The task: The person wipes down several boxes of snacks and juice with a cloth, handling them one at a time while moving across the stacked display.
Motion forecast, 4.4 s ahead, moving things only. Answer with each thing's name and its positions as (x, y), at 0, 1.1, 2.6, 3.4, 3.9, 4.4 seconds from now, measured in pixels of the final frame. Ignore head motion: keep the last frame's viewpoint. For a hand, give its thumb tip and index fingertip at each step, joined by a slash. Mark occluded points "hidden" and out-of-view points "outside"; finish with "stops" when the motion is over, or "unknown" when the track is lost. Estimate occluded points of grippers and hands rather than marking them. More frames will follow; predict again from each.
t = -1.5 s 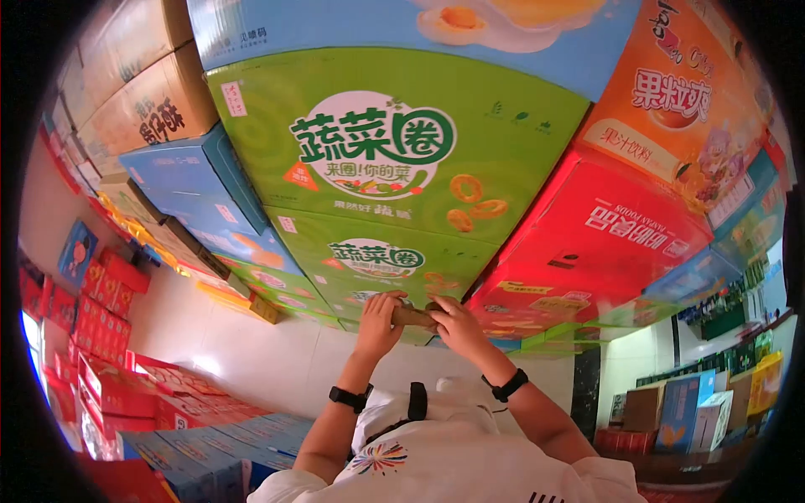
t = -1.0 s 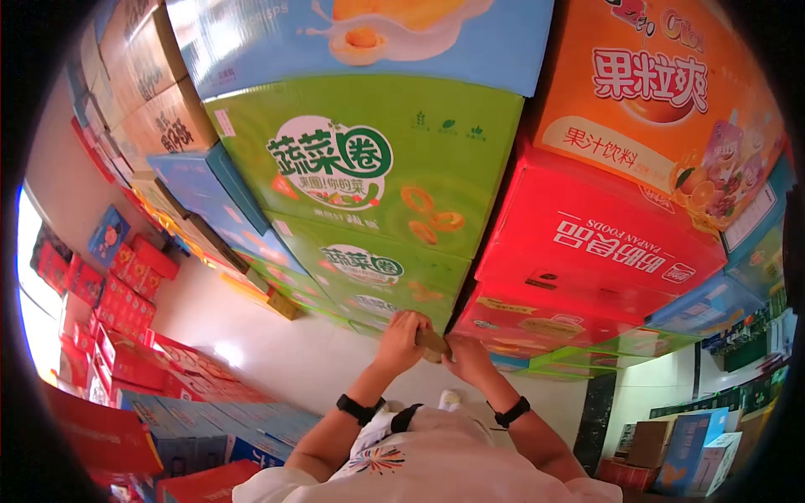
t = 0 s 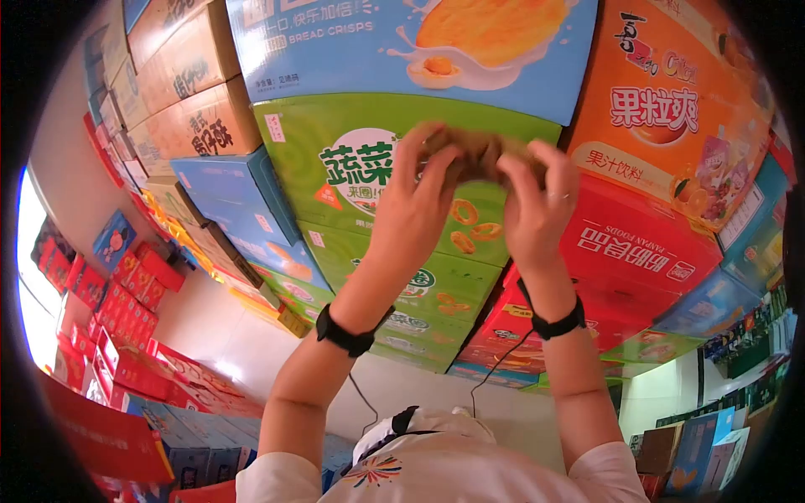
olive-brown cloth: (482, 153) (478, 236) (436, 136) (419, 259) (403, 77) (396, 244)
left hand: (446, 178)/(456, 151) (460, 264)/(469, 240) (408, 170)/(420, 135) (410, 280)/(413, 257) (388, 135)/(394, 94) (392, 283)/(390, 252)
right hand: (508, 180)/(499, 156) (490, 258)/(490, 240) (453, 158)/(445, 136) (431, 278)/(430, 252) (411, 114)/(406, 71) (408, 276)/(398, 250)

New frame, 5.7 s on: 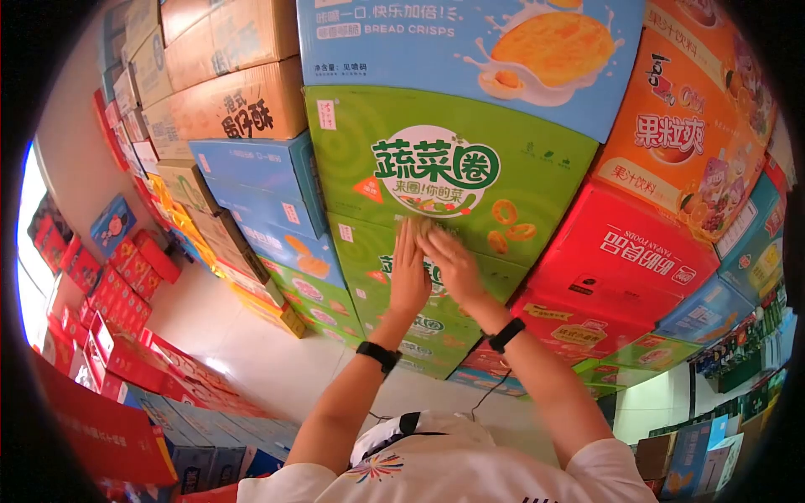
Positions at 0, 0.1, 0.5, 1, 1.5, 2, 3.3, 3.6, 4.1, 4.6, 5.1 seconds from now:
olive-brown cloth: (425, 230) (414, 176) (402, 87) (387, 230) (391, 266) (377, 73) (328, 80) (328, 186) (307, 156) (310, 169) (405, 256)
left hand: (420, 261)/(422, 225) (414, 216)/(417, 171) (393, 144)/(398, 99) (394, 274)/(388, 240) (408, 295)/(390, 261) (380, 95)/(355, 51) (326, 111)/(330, 82) (334, 209)/(334, 188) (314, 186)/(307, 154) (322, 188)/(315, 166) (403, 280)/(405, 254)
right hand: (435, 255)/(421, 233) (435, 209)/(418, 184) (419, 126)/(403, 96) (399, 257)/(386, 237) (396, 274)/(391, 254) (397, 69)/(379, 43) (344, 103)/(322, 78) (347, 208)/(330, 185) (320, 167)/(299, 141) (329, 190)/(315, 163) (424, 279)/(413, 254)

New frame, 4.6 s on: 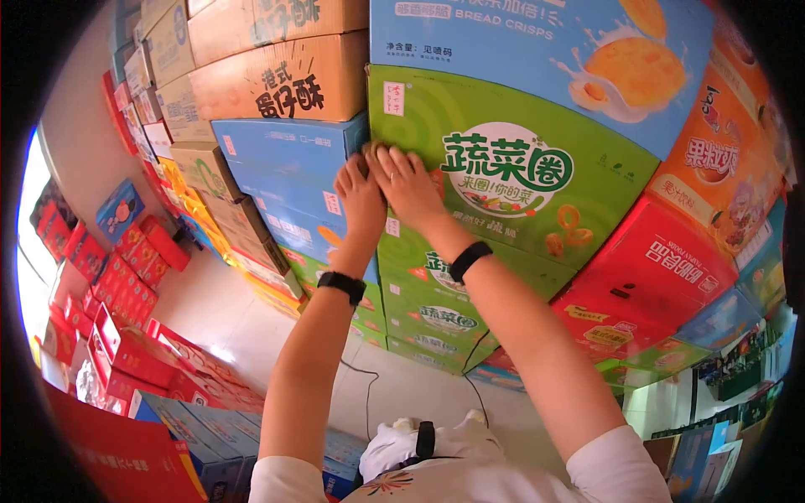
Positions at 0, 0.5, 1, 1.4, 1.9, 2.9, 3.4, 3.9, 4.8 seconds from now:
olive-brown cloth: (367, 156) (460, 254) (627, 165) (602, 208) (547, 276) (589, 299) (636, 318) (668, 328) (588, 299)
left hand: (377, 178)/(372, 153) (453, 278)/(459, 252) (599, 195)/(615, 153) (579, 249)/(595, 218) (529, 308)/(540, 283) (575, 322)/(586, 305) (620, 338)/(631, 329) (654, 350)/(656, 344) (576, 336)/(585, 313)
right hand: (388, 181)/(375, 151) (479, 279)/(471, 253) (642, 182)/(644, 142) (595, 239)/(599, 214) (549, 298)/(549, 278) (594, 318)/(595, 304) (642, 331)/(642, 324) (670, 342)/(673, 333) (590, 317)/(594, 301)

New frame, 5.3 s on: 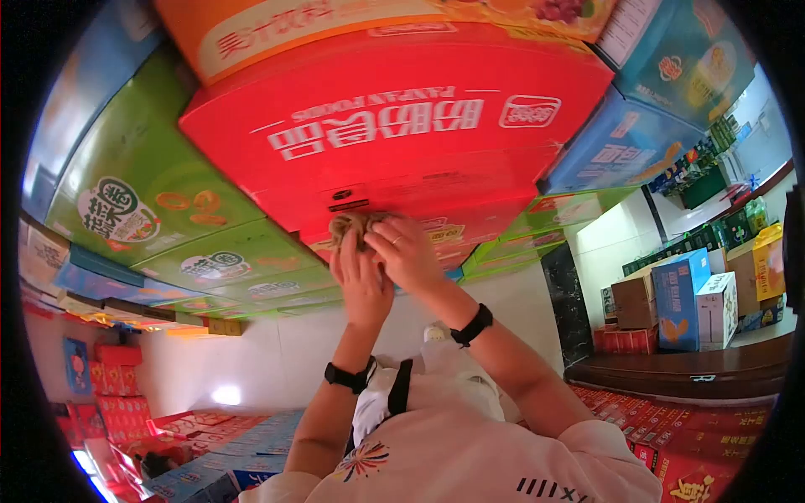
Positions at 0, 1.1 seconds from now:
olive-brown cloth: (356, 228) (438, 211)
left hand: (380, 266)/(373, 248) (441, 241)/(452, 226)
right hand: (378, 253)/(369, 236) (461, 222)/(461, 211)

